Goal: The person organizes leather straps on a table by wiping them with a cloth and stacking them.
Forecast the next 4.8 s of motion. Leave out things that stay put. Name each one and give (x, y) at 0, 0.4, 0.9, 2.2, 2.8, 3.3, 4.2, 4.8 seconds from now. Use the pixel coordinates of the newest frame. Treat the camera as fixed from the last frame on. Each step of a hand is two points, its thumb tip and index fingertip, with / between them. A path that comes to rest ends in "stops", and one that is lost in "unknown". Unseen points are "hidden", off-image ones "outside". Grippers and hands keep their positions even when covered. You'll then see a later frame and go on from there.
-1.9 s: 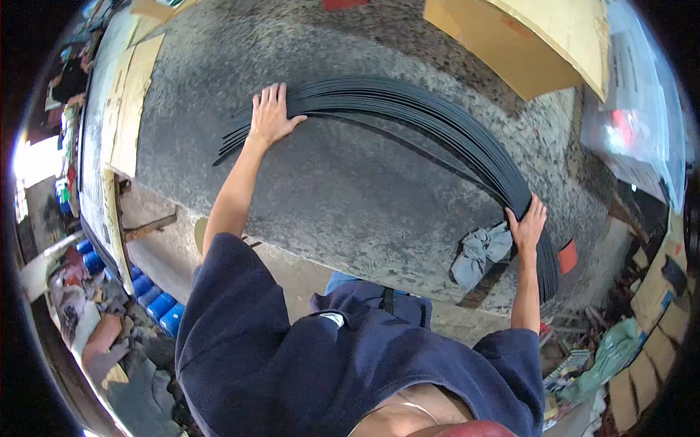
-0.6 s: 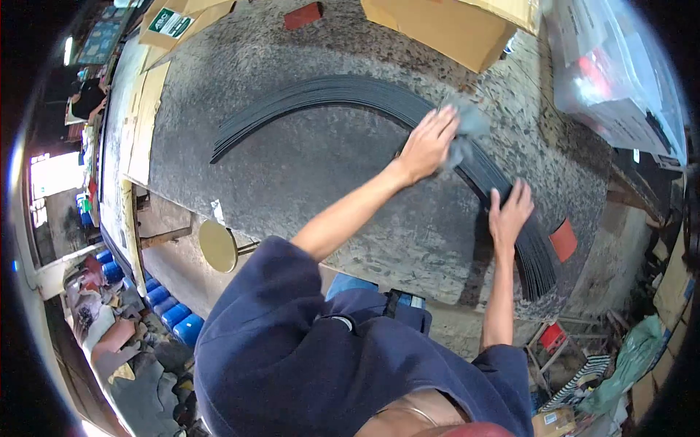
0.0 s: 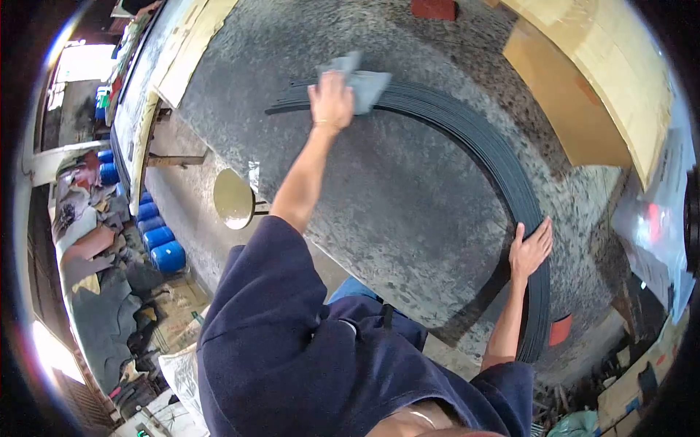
bundle of black leather straps: (470, 129) (465, 122) (467, 127) (467, 127) (543, 260) (544, 275) (548, 280) (548, 283)
grey wiping cloth: (355, 83) (341, 82) (522, 179) (500, 378) (529, 352) (518, 372) (513, 375) (513, 375)
left hand: (349, 90)/(340, 71) (349, 90)/(337, 73) (524, 197)/(529, 170) (498, 392)/(509, 388) (524, 338)/(552, 329) (521, 345)/(549, 334) stops
right hand: (522, 223)/(550, 217) (522, 222)/(548, 216) (545, 239)/(563, 231) (500, 380)/(502, 372) (533, 344)/(547, 343) (517, 383)/(529, 387) (527, 359)/(537, 363) (508, 362)/(534, 369)

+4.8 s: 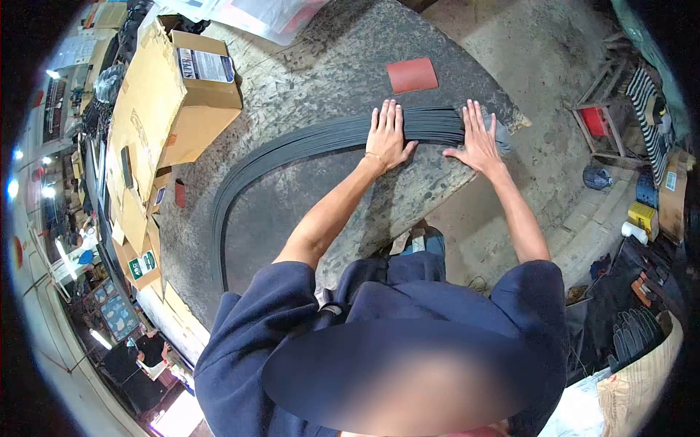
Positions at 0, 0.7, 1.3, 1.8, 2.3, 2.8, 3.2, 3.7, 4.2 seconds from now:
bundle of black leather straps: (287, 147) (285, 150) (261, 160) (249, 171) (232, 185) (217, 205) (214, 209) (226, 190) (214, 199)
left hand: (415, 141)/(397, 105) (416, 146)/(415, 107) (264, 180)/(253, 148) (263, 177)/(252, 153) (230, 191)/(217, 187) (211, 253)/(208, 264) (214, 266)/(210, 276) (236, 211)/(241, 212) (204, 185)/(225, 203)
right hand: (445, 152)/(467, 106) (447, 142)/(458, 100) (393, 148)/(391, 110) (328, 162)/(319, 120) (293, 167)/(282, 139) (292, 167)/(279, 143) (291, 168)/(276, 145) (252, 187)/(227, 164) (229, 196)/(209, 187)

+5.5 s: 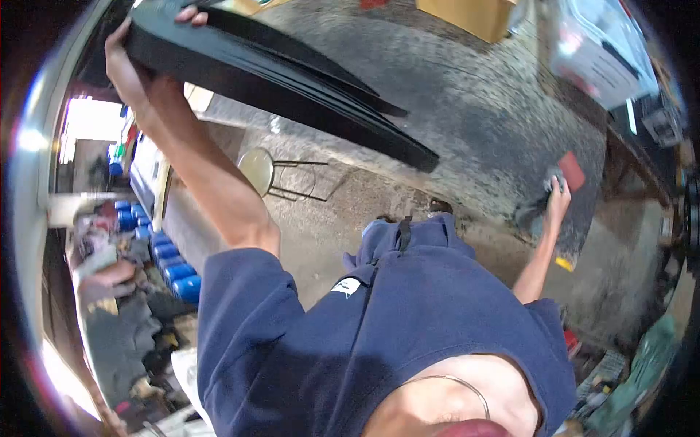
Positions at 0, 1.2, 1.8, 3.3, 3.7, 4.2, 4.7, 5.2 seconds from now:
bundle of black leather straps: (175, 46) (152, 258) (121, 238) (149, 175) (151, 152) (148, 154) (149, 161) (150, 161)
grey wiping cloth: (555, 178) (196, 262) (183, 228) (185, 101) (204, 59) (206, 83) (182, 108) (212, 43)
left hand: (129, 26)/(165, 6) (137, 257)/(145, 244) (115, 241)/(119, 231) (144, 178)/(153, 175) (145, 153)/(155, 151) (142, 154)/(152, 153) (143, 161)/(152, 161) (144, 162)/(153, 161)
right hand: (554, 176)/(557, 174) (199, 271)/(191, 242) (189, 229)/(195, 232) (202, 81)/(203, 84) (212, 64)/(214, 61) (215, 74)/(222, 73) (183, 117)/(182, 118) (215, 40)/(220, 36)

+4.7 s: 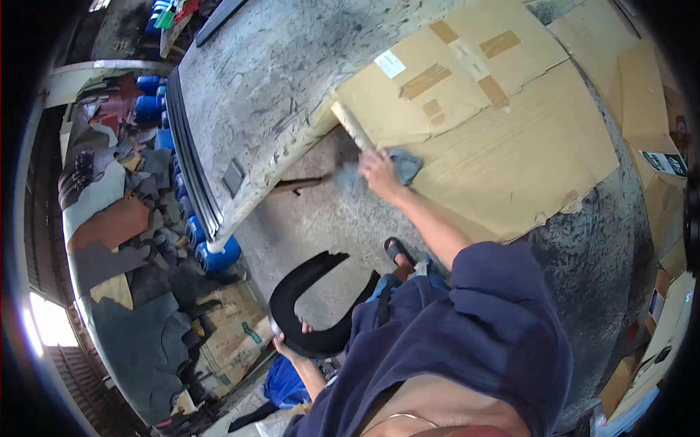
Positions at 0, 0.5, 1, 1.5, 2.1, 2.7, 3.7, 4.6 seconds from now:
bundle of black leather straps: (288, 326) (284, 316) (253, 323) (210, 341) (182, 343) (174, 316) (152, 326) (126, 331)
grey wiping cloth: (383, 170) (543, 77) (249, 208) (252, 202) (267, 202) (280, 202) (219, 267) (296, 267)
left hand: (278, 337)/(290, 316) (275, 331)/(290, 312) (243, 331)/(251, 296) (204, 353)/(213, 317) (182, 360)/(188, 330) (171, 329)/(179, 306) (144, 329)/(144, 314) (119, 335)/(121, 320)
right hand: (365, 173)/(359, 167) (542, 56)/(549, 56) (245, 257)/(236, 244) (215, 273)/(212, 260) (243, 271)/(242, 270) (225, 244)/(231, 248) (182, 318)/(180, 303) (258, 275)/(262, 267)

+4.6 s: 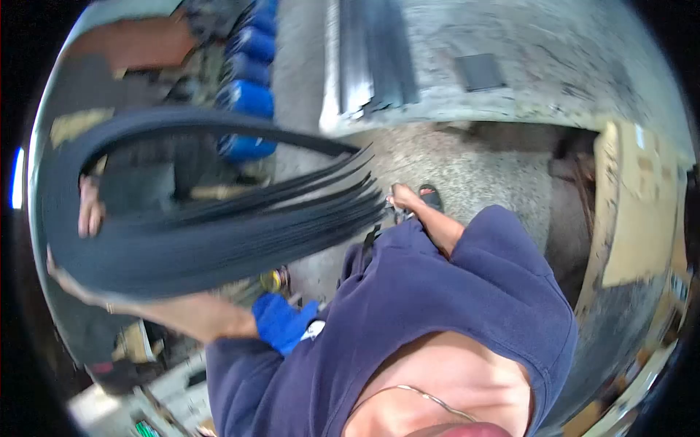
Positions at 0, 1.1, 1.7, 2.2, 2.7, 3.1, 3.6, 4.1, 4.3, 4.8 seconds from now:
bundle of black leather straps: (82, 240) hidden (145, 73) (197, 53) (225, 37) (238, 18) outside outside outside outside
grey wiping cloth: (396, 208) (633, 217) stops

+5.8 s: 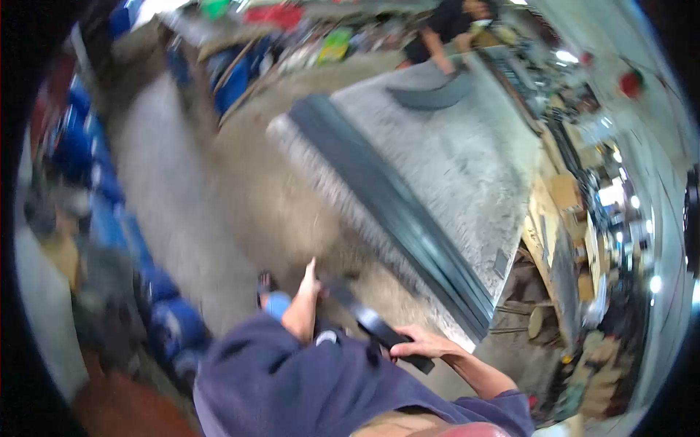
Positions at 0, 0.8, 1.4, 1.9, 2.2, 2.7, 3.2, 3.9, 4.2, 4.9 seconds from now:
bundle of black leather straps: (370, 319) (324, 279) (388, 204) (379, 191) (391, 183) (464, 230) (482, 249) (493, 253) (501, 270) (487, 295)
left hand: (314, 258)/(327, 272) (264, 222)/(287, 221) (339, 146)/(333, 150) (344, 150)/(337, 154) (349, 144)/(344, 153) (390, 152)/(374, 149) (458, 248)/(466, 236) (486, 243)/(480, 252) (486, 239)/(479, 246) (471, 255)/(470, 260)
right hand: (390, 353)/(388, 350) (421, 363)/(415, 358) (429, 280)/(422, 285) (442, 281)/(438, 274) (463, 273)/(456, 265) (489, 244)/(484, 261) (491, 240)/(486, 256) (502, 241)/(487, 258) (522, 303)/(509, 307) (501, 330)/(493, 307)

